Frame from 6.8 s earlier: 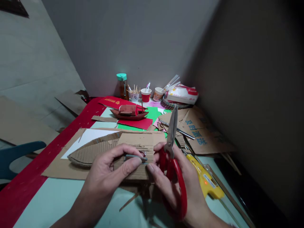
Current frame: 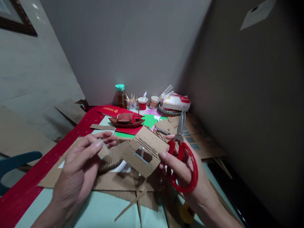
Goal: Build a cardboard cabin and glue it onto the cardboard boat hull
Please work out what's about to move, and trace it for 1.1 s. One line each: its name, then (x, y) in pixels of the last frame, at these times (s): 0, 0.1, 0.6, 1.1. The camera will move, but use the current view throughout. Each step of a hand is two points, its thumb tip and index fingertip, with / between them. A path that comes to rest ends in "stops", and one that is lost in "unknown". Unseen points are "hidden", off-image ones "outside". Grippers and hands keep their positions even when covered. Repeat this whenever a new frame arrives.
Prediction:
red-handled scissors: (181, 147) (182, 146) (178, 158) (173, 160)
folded cardboard cabin piece: (145, 152) (146, 150) (143, 154) (143, 193)
left hand: (106, 138)/(105, 147) (108, 139)/(102, 149) (126, 148)/(127, 151) (132, 158)/(133, 164)
right hand: (160, 151)/(166, 140) (161, 149)/(168, 139) (156, 163)/(164, 145) (160, 168)/(155, 155)

